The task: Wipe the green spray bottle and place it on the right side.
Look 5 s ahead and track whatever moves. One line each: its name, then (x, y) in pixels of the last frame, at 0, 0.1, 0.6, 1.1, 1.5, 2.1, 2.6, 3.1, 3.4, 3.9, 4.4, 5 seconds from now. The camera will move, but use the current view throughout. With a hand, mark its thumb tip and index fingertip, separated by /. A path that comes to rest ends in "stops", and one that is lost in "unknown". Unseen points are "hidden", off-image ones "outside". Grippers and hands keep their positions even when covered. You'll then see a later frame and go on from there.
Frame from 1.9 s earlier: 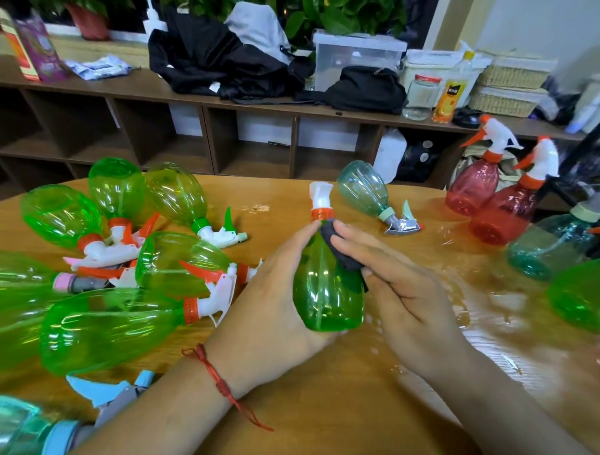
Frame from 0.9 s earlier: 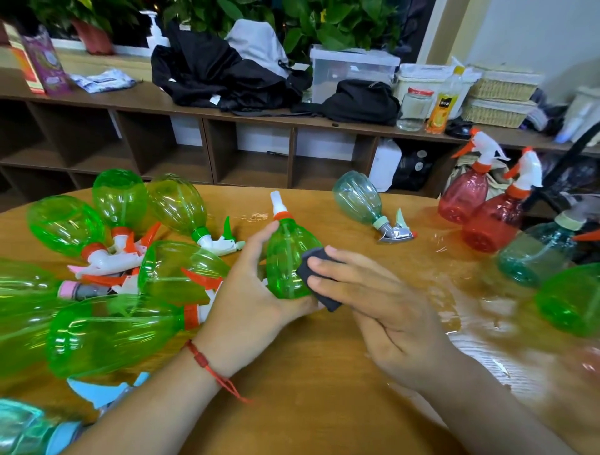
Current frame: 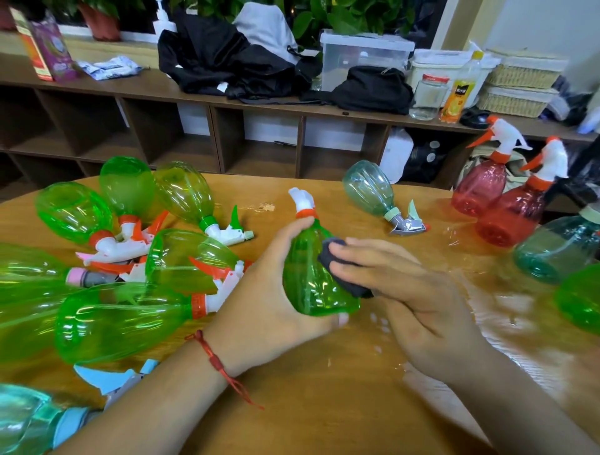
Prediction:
green spray bottle with white and orange head: (315, 260) (303, 250) (312, 253) (321, 256) (345, 271) (336, 273) (319, 250) (345, 269) (308, 244) (352, 271) (313, 254) (354, 262)
dark gray cloth: (342, 267) (335, 279) (341, 269) (347, 259) (361, 245) (343, 252) (345, 259) (358, 246) (335, 254) (357, 240) (330, 255) (360, 226)
left hand: (346, 326)/(321, 225) (335, 313)/(307, 218) unknown
right hand: (374, 273)/(339, 261) (371, 288)/(332, 280) unknown

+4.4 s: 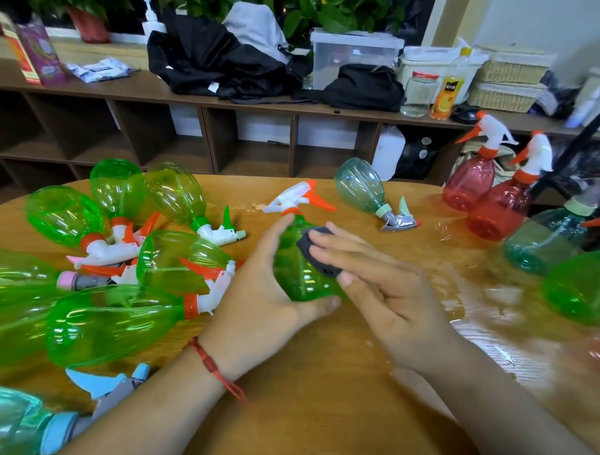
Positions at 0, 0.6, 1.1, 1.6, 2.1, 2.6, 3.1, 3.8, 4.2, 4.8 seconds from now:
green spray bottle with white and orange head: (302, 251) (342, 258) (317, 252) (325, 255) (338, 263) (295, 241) (341, 263) (289, 239) (343, 263) (294, 239)
dark gray cloth: (319, 251) (348, 222) (328, 239) (334, 239) (337, 238) (313, 260) (348, 234) (317, 254) (354, 236) (318, 262)
left hand: (339, 307)/(303, 215) (362, 326)/(330, 226) (351, 310)/(317, 215) (348, 314)/(313, 225) (359, 327)/(336, 225) (334, 295)/(296, 215) (358, 328)/(338, 231) (332, 289)/(293, 212) (368, 326)/(335, 226) (327, 293)/(294, 212)
right hand: (341, 272)/(318, 251) (364, 236)/(340, 217) (349, 254)/(328, 232) (355, 252)/(331, 232) (354, 249)/(333, 230) (338, 279)/(312, 259) (365, 247)/(341, 226) (344, 275)/(318, 250) (370, 250)/(346, 229) (344, 283)/(315, 260)

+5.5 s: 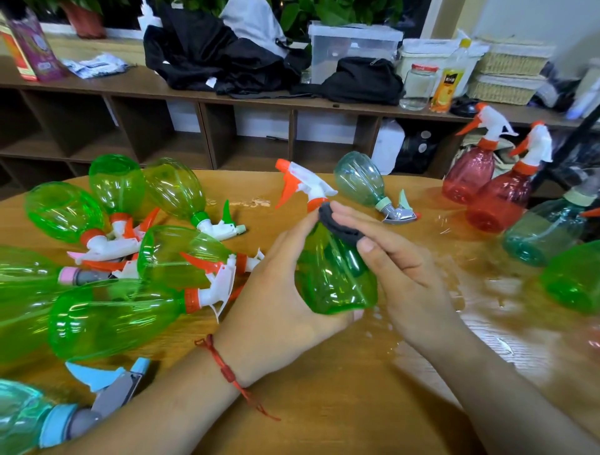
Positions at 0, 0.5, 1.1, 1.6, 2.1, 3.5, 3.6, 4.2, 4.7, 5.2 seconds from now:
green spray bottle with white and orange head: (332, 251) (306, 241) (335, 256) (301, 235) (334, 252) (310, 234) (300, 229) (339, 249) (300, 226) (333, 245)
dark gray cloth: (340, 229) (324, 253) (339, 232) (328, 240) (349, 225) (341, 232) (332, 235) (352, 217) (326, 244) (342, 221)
left hand: (361, 313)/(327, 208) (346, 302)/(307, 207) (361, 317)/(330, 214) (336, 290)/(294, 199) (353, 315)/(328, 210) (349, 288)/(299, 195) (340, 282)/(289, 193) (359, 314)/(331, 205) (333, 287)/(293, 197) (363, 309)/(326, 204)
right hand: (356, 247)/(334, 224) (351, 266)/(323, 250) (356, 247)/(336, 227) (349, 262)/(324, 238) (364, 239)/(342, 218) (354, 245)/(333, 219) (348, 251)/(329, 226) (367, 230)/(345, 203) (345, 267)/(326, 238) (356, 240)/(335, 217)

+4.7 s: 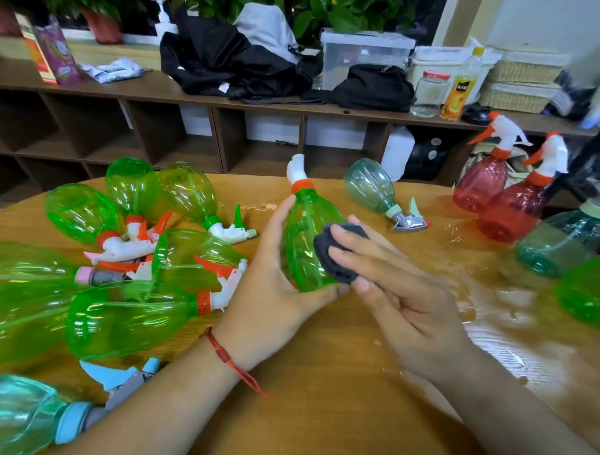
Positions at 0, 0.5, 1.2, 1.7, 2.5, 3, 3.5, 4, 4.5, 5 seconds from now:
green spray bottle with white and orange head: (312, 233) (346, 252) (355, 249) (318, 235) (324, 228) (340, 229) (309, 237) (336, 269) (344, 296) (343, 292)
dark gray cloth: (338, 251) (355, 229) (380, 215) (353, 247) (365, 266) (361, 276) (364, 267) (405, 243) (407, 248) (389, 212)
left hand: (344, 294)/(306, 204) (374, 317)/(340, 212) (374, 319)/(336, 213) (345, 292)/(302, 195) (351, 291)/(304, 194) (342, 277)/(295, 199) (323, 251)/(321, 229) (353, 287)/(341, 245) (348, 312)/(344, 261) (339, 304)/(354, 250)
right hand: (357, 274)/(338, 245) (369, 248)/(348, 225) (389, 235)/(365, 207) (366, 264)/(350, 235) (368, 243)/(347, 221) (341, 279)/(343, 234) (323, 290)/(344, 226) (414, 226)/(405, 211) (413, 226)/(408, 212) (383, 219)/(385, 194)

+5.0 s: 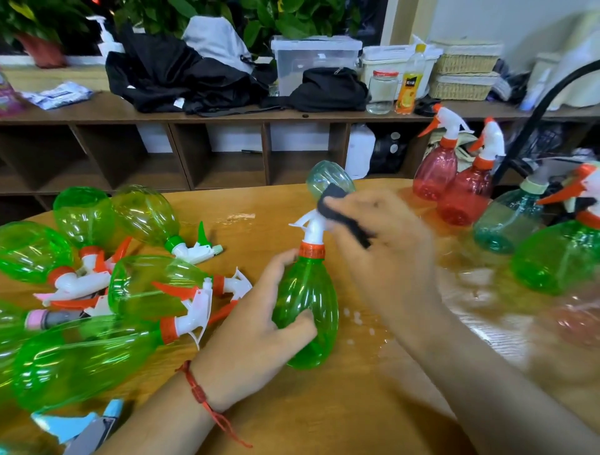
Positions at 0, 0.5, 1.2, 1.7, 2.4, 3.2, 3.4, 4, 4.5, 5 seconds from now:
green spray bottle with white and orange head: (307, 298) (303, 295) (307, 295) (300, 291) (301, 291) (309, 297) (306, 294) (310, 298) (293, 272) (304, 272)
dark gray cloth: (341, 214) (303, 227) (338, 229) (344, 258) (335, 251) (355, 245) (352, 267) (355, 238) (345, 255) (343, 273)
left hand: (305, 311)/(313, 255) (302, 307)/(311, 254) (306, 310)/(313, 253) (305, 303)/(305, 254) (304, 300)/(308, 254) (304, 307)/(311, 252) (304, 302)/(309, 253) (309, 315)/(326, 258) (320, 297)/(286, 230) (324, 309)/(299, 230)
right hand: (337, 221)/(334, 197) (326, 239)/(300, 221) (352, 224)/(329, 211) (356, 244)/(331, 235) (349, 247)/(326, 233) (362, 234)/(347, 216) (356, 247)/(341, 234) (362, 225)/(357, 208) (354, 241)/(344, 223) (342, 252)/(332, 231)

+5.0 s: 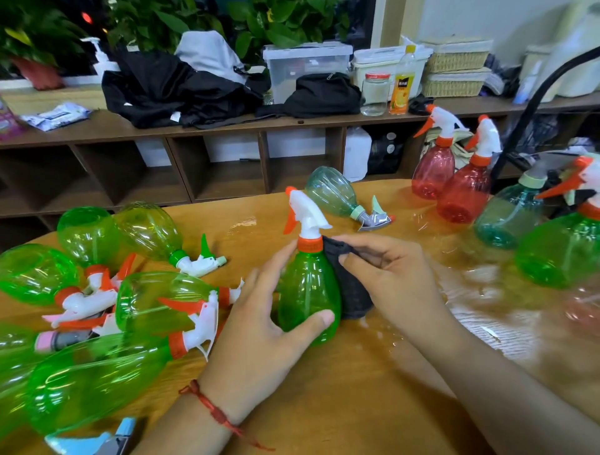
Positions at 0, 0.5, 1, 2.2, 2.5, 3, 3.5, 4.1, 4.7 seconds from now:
dark gray cloth: (347, 279) (344, 285) (348, 228) (319, 233) (321, 235) (330, 223) (369, 248) (360, 252) (357, 259)
left hand: (330, 316)/(301, 239) (316, 322)/(302, 239) (333, 316)/(304, 241) (333, 311)/(301, 243) (333, 306)/(299, 240) (337, 313)/(310, 245) (335, 315)/(306, 246) (334, 316)/(303, 248) (324, 309)/(292, 245)
right hand: (345, 257)/(334, 238) (344, 263)/(330, 246) (359, 216)/(341, 197) (307, 213)/(293, 221) (323, 234)/(313, 244) (337, 200)/(311, 192) (364, 215)/(347, 205) (350, 219)/(339, 219) (346, 232)/(341, 216)

